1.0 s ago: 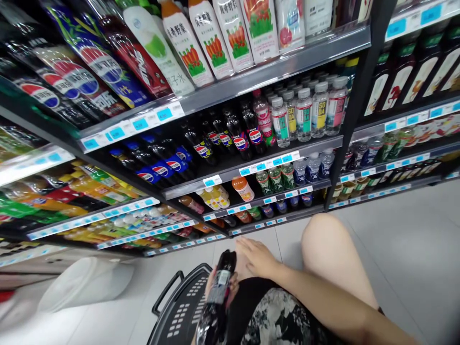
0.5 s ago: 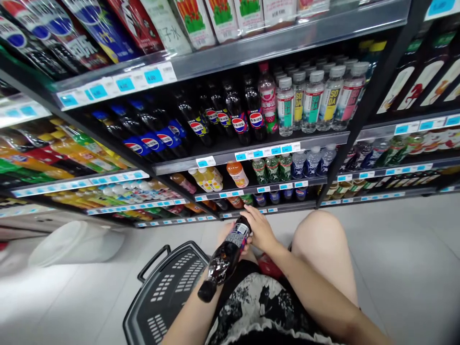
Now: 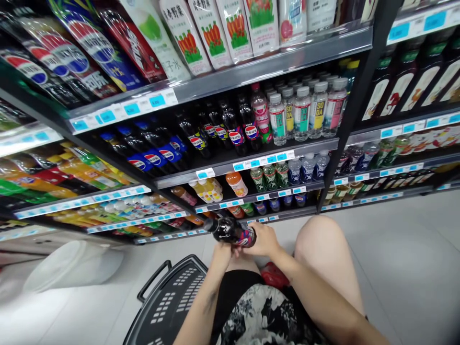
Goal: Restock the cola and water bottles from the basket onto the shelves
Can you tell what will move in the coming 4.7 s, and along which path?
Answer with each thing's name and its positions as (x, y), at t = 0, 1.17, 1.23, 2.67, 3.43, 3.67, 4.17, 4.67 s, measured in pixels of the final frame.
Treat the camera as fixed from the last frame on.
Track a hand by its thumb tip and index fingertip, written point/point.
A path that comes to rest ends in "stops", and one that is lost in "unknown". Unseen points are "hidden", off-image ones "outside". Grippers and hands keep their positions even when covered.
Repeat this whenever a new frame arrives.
black Pepsi bottle with pink label: (234, 233) (202, 133) (204, 133) (216, 134) stops
left hand: (239, 232)/(238, 243) (219, 137)/(213, 137) (220, 138)/(215, 137) (208, 147)/(191, 141) (220, 157)/(208, 143) (219, 157)/(210, 146) (205, 149)/(199, 145) (201, 126)/(192, 125)
right hand: (244, 249)/(247, 231) (227, 241)/(233, 219) (228, 242)/(233, 220) (230, 248)/(231, 227) (228, 254)/(228, 233) (228, 256)/(227, 234) (230, 260)/(227, 239) (226, 259)/(224, 244)

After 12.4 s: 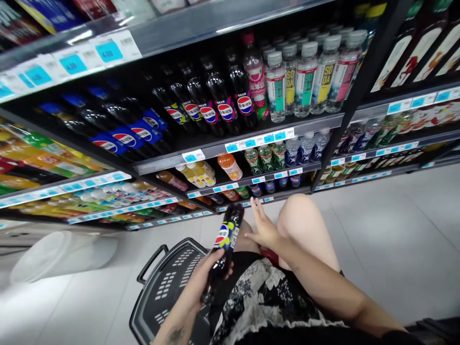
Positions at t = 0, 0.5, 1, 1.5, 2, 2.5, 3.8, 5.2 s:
black Pepsi bottle with lime label: (224, 249) (249, 245) (248, 220) (243, 221) (225, 223) (237, 213) (229, 206) (185, 116)
left hand: (224, 250)/(228, 254) (246, 246)/(248, 240) (254, 230)/(244, 224) (239, 221)/(236, 223) (207, 218)/(203, 216) (216, 212)/(220, 203) (236, 204)/(224, 207) (203, 126)/(187, 127)
right hand: (247, 237)/(248, 201) (263, 224)/(257, 208) (255, 239)/(262, 225) (247, 250)/(258, 233) (255, 240)/(251, 221) (262, 234)/(254, 229) (242, 229)/(261, 204) (227, 253)/(232, 227)

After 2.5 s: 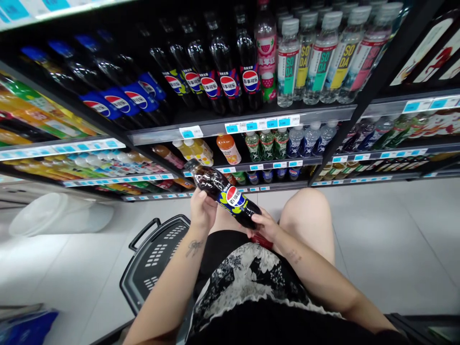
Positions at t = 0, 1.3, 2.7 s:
black Pepsi bottle with lime label: (227, 195) (221, 188) (183, 85)
left hand: (205, 190)/(211, 182) (228, 186)/(216, 187) (202, 99)/(186, 98)
right hand: (250, 218)/(243, 213) (232, 211)/(254, 190) (215, 233)/(223, 209)

